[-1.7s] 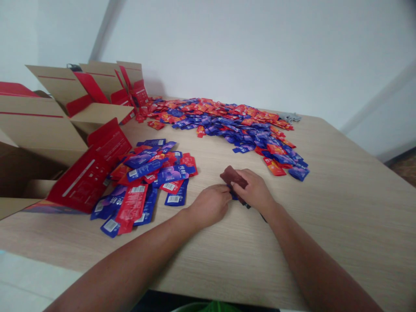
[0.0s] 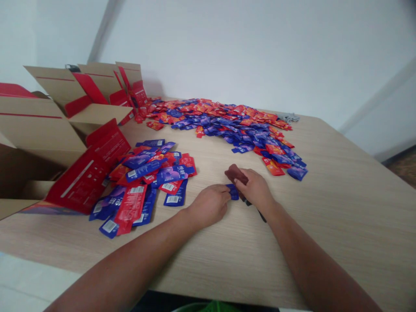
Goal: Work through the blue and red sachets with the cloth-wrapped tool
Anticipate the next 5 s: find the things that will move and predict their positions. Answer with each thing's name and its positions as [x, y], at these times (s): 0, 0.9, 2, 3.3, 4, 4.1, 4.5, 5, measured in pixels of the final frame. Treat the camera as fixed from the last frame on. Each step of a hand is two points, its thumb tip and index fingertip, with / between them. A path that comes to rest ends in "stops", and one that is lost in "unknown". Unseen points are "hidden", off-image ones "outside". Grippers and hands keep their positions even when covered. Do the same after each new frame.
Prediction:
tool wrapped in brown cloth: [238, 177] [232, 181] [241, 175] [240, 175] [243, 173] [243, 173] [243, 175] [252, 169]
blue sachet: [233, 192] [230, 192] [228, 185] [167, 163] stops
blue sachet: hidden hidden hidden [242, 148] [245, 147] [245, 148] [243, 154] [237, 198]
left hand: [226, 203]/[232, 204] [226, 201]/[231, 201] [220, 188]/[221, 189] [226, 160]/[230, 154] [250, 158]/[247, 147] [249, 160]/[247, 150] [239, 174]/[242, 162] [234, 201]/[238, 195]
right hand: [237, 180]/[235, 173] [232, 185]/[228, 175] [240, 178]/[240, 172] [239, 177]/[240, 173] [242, 173]/[241, 171] [242, 174]/[241, 172] [242, 176]/[241, 172] [252, 167]/[253, 166]

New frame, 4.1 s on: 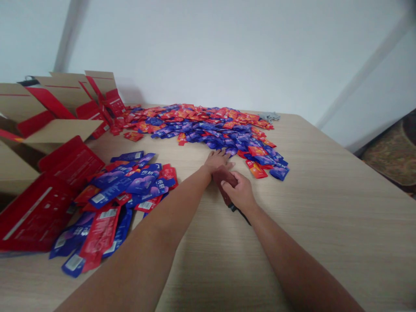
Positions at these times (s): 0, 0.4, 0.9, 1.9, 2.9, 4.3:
tool wrapped in brown cloth: [226, 180] [225, 183] [234, 176] [239, 174] [217, 190] [223, 183]
blue sachet: [228, 153] [226, 160] [219, 210] [221, 204] [211, 206] [213, 201]
left hand: [234, 164]/[231, 154] [224, 181]/[226, 167] [217, 212]/[222, 205] [217, 214]/[220, 203] [218, 210]/[209, 201] [218, 210]/[209, 202]
right hand: [224, 182]/[224, 179] [224, 185]/[223, 180] [234, 173]/[235, 172] [239, 171]/[241, 169] [218, 194]/[213, 184] [222, 187]/[222, 179]

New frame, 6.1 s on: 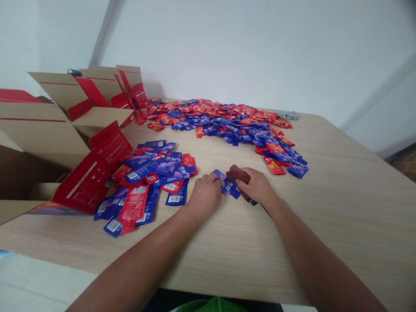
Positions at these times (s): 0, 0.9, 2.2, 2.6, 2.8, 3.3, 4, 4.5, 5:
blue sachet: [227, 184] [232, 194] [232, 196] [233, 192] [233, 192] [233, 194] [232, 197] [233, 194] [233, 192]
left hand: [219, 189]/[223, 187] [232, 201]/[237, 198] [231, 201]/[235, 198] [231, 202]/[237, 196] [232, 201]/[237, 196] [231, 201]/[236, 197] [231, 202]/[235, 199] [231, 201]/[236, 197] [231, 201]/[237, 196]

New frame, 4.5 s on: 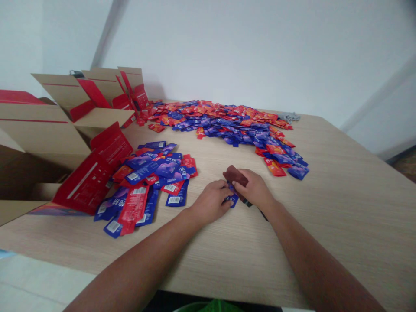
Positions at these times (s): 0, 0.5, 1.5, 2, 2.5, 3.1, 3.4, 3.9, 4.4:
left hand: [231, 203]/[236, 198] [231, 203]/[237, 197] [232, 203]/[236, 197] [231, 203]/[236, 199] [231, 203]/[235, 199] [231, 202]/[237, 196] [231, 202]/[235, 198] [233, 204]/[235, 194] [230, 204]/[233, 190]

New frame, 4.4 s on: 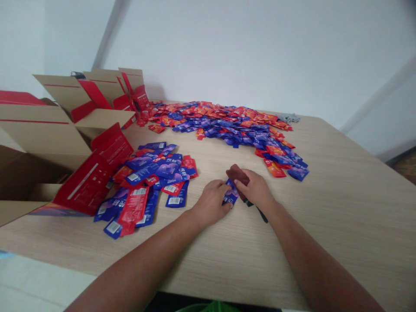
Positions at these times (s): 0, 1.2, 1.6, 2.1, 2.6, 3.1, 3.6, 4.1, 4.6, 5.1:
tool wrapped in brown cloth: [239, 178] [243, 176] [239, 177] [236, 179] [233, 181] [231, 182] [231, 183] [230, 183] [234, 179] [230, 182]
blue sachet: [231, 193] [226, 178] [228, 184] [226, 186] [229, 194] [232, 203] [232, 202] [230, 204] [229, 192] [231, 199]
left hand: [230, 205]/[233, 191] [216, 189]/[229, 181] [229, 206]/[236, 207] [231, 207]/[237, 209] [230, 204]/[238, 207] [229, 202]/[236, 206] [229, 202]/[235, 207] [226, 204]/[232, 209] stops
right hand: [237, 181]/[236, 174] [240, 176]/[240, 169] [236, 179]/[236, 172] [233, 183]/[231, 173] [231, 184]/[230, 174] [231, 186]/[227, 176] [231, 187]/[227, 177] [231, 187]/[225, 178] [233, 183]/[231, 173] [231, 186]/[226, 176]

